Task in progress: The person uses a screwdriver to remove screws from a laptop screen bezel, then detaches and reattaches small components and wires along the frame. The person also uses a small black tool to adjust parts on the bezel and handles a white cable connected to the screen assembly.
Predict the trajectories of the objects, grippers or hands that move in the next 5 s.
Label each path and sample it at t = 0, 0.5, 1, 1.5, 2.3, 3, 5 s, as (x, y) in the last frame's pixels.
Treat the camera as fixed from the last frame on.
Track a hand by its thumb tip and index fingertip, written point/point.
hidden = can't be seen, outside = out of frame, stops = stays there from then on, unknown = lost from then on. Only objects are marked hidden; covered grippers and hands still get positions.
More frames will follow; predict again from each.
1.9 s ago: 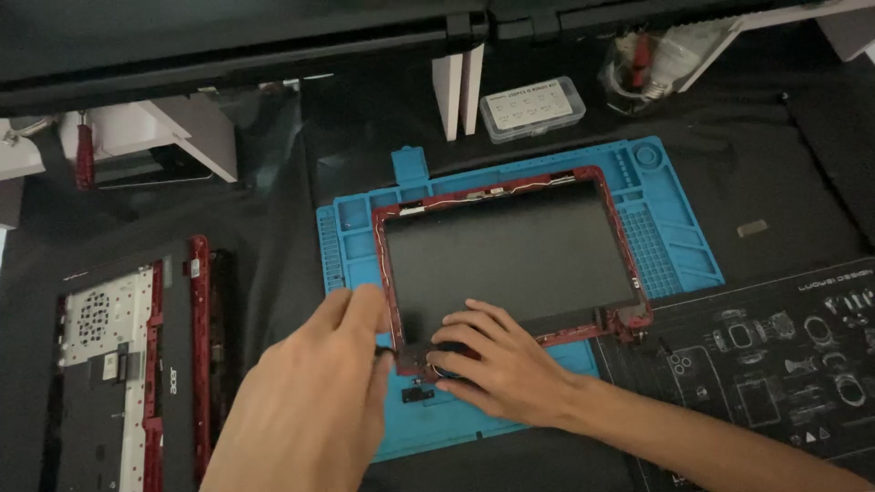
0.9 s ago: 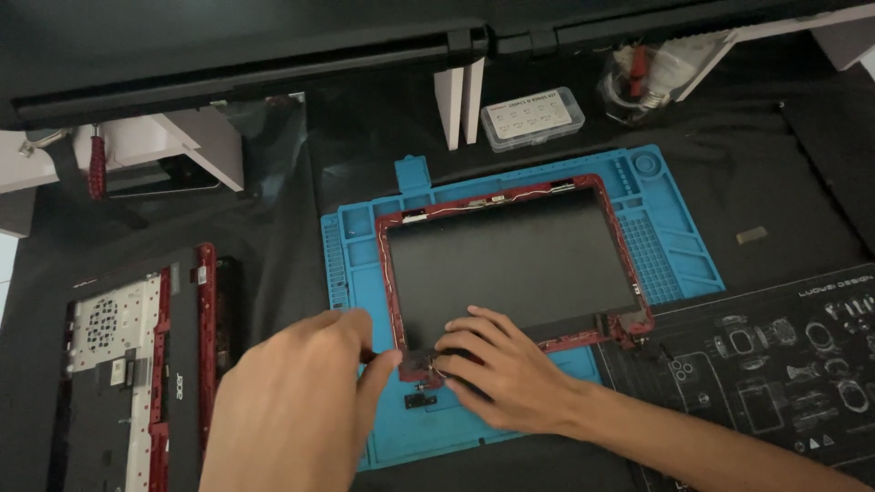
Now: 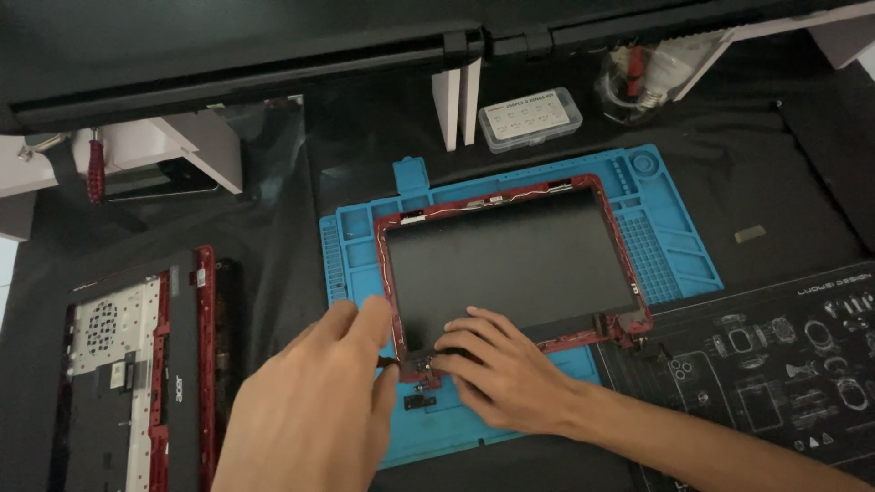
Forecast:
black-handled screwdriver: (386, 361) (384, 362) (374, 357) (374, 366) (363, 363) (382, 356) hidden
left hand: (385, 379)/(369, 347) (388, 375)/(367, 365) (386, 359)/(355, 371) (369, 357)/(328, 373) (340, 370)/(325, 373) (365, 353)/(342, 366) unknown

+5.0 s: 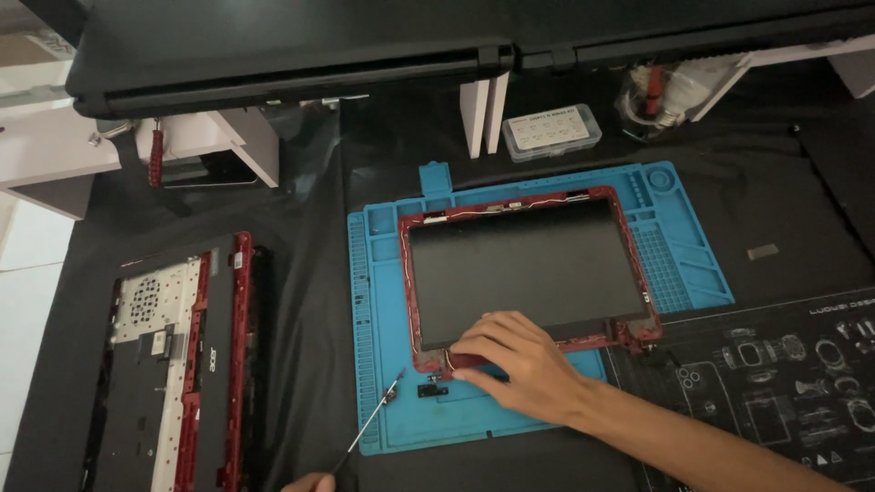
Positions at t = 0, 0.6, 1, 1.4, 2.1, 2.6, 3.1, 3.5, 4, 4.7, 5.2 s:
black-handled screwdriver: hidden hidden (377, 445) (384, 395) (370, 325) (374, 323) (378, 325) (389, 321) (400, 319) (404, 322) (391, 323)
right hand: (461, 381)/(457, 353) (459, 386)/(452, 372) (458, 401)/(455, 387) (463, 389)/(458, 370) (459, 392)/(440, 360) stops

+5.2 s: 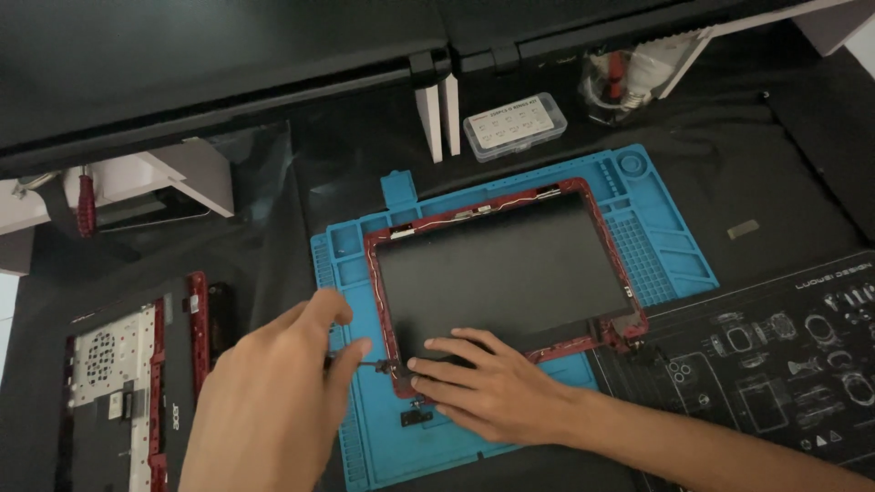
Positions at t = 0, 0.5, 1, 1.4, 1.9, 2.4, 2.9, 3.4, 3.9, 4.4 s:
black-handled screwdriver: (350, 361) (347, 366) (346, 366) (348, 370) (340, 366) (339, 367) (339, 373) (366, 376) (378, 376) (385, 382)
left hand: (356, 350)/(335, 335) (345, 359)/(331, 330) (346, 368)/(336, 335) (337, 386)/(340, 334) (334, 365)/(323, 343) (331, 368)/(322, 348) (316, 371)/(300, 348) (342, 368)/(330, 343) (359, 366)/(348, 341) (375, 360)/(357, 349)
right hand: (441, 417)/(418, 389) (441, 416)/(418, 388) (441, 415)/(419, 387) (439, 415)/(417, 386) (440, 415)/(419, 389) (440, 415)/(417, 387) (442, 398)/(437, 369) (446, 392)/(440, 378) (446, 395)/(448, 381) (445, 407)/(442, 381)

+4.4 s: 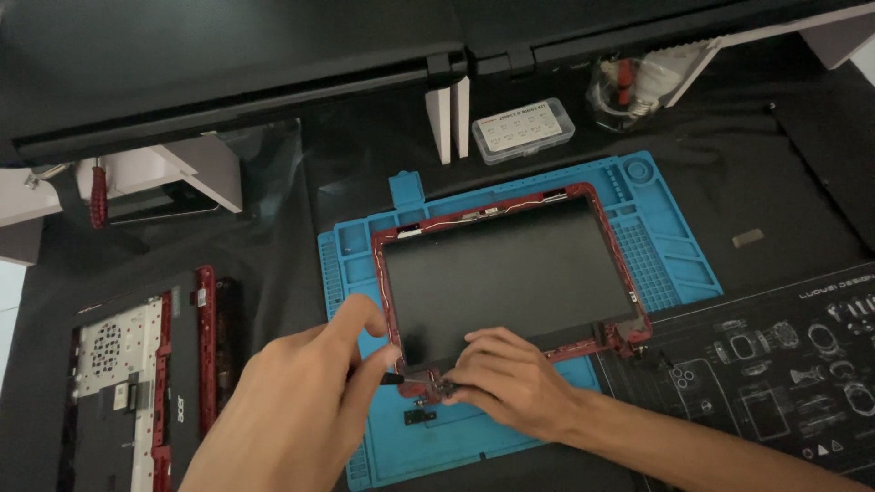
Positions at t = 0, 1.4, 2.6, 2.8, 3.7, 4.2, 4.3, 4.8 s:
black-handled screwdriver: (395, 379) (359, 376) (378, 387) (372, 386) (369, 386) (372, 393) (381, 395) (373, 393)
left hand: (387, 357)/(368, 346) (344, 355)/(329, 330) (364, 406)/(372, 346) (351, 405)/(360, 380) (370, 397)/(346, 392) (384, 390)/(354, 380) (375, 405)/(372, 362) (365, 403)/(359, 362)
right hand: (450, 407)/(448, 382) (443, 427)/(430, 386) stops

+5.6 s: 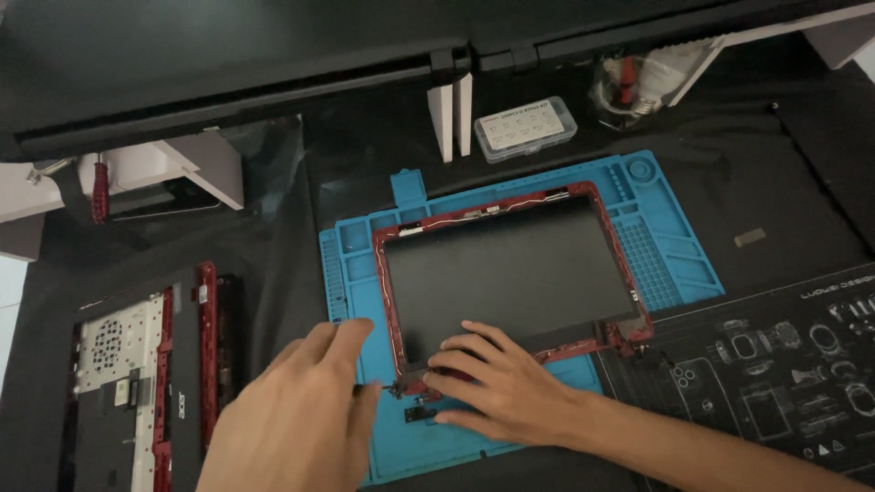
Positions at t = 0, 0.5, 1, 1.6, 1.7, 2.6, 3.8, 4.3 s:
black-handled screwdriver: (361, 388) (353, 383) (371, 388) (376, 386) (377, 385) (395, 381) (244, 340) (245, 336)
thin white cable: hidden hidden (440, 386) (440, 390) (439, 391) (445, 385) hidden (412, 402)
left hand: (365, 394)/(356, 344) (349, 378)/(329, 356) (355, 383)/(343, 355) (359, 381)/(351, 352) (358, 383)/(351, 352) (381, 381)/(370, 356) (191, 354)/(196, 339) (181, 351)/(189, 352)
right hand: (442, 426)/(430, 384) (443, 426)/(428, 382) (444, 408)/(439, 374) (449, 391)/(445, 378) (449, 389)/(447, 376) (451, 389)/(453, 376) (432, 433)/(417, 368) (433, 432)/(424, 370)

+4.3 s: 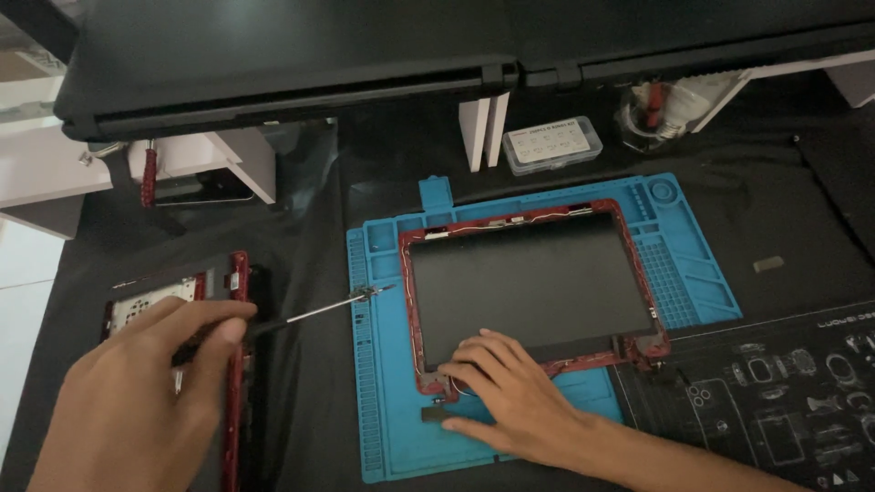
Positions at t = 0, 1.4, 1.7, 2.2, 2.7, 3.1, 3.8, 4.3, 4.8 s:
black-handled screwdriver: (284, 323) (319, 393) stops
small black laptop hinge: (436, 411) (454, 380) (457, 370) (472, 353) (469, 352) (473, 351) (481, 355) (483, 346) (468, 347)
thin white cable: (458, 388) hidden (497, 423) (542, 414) stops
left hand: (227, 331)/(230, 334) (320, 427)/(307, 435) (339, 421)/(316, 416) (473, 348)/(477, 330) (470, 350)/(473, 339) (467, 349)/(466, 341) (469, 366)/(473, 357) (471, 365)/(479, 348) (480, 362)/(472, 334)
right hand: (449, 434)/(444, 373) (468, 382)/(468, 371) (471, 371)/(459, 359) (481, 355)/(471, 351) (485, 349)/(470, 353) (490, 347)/(489, 376) (498, 342)/(499, 386) (496, 347)/(492, 379) (491, 343)/(475, 361)

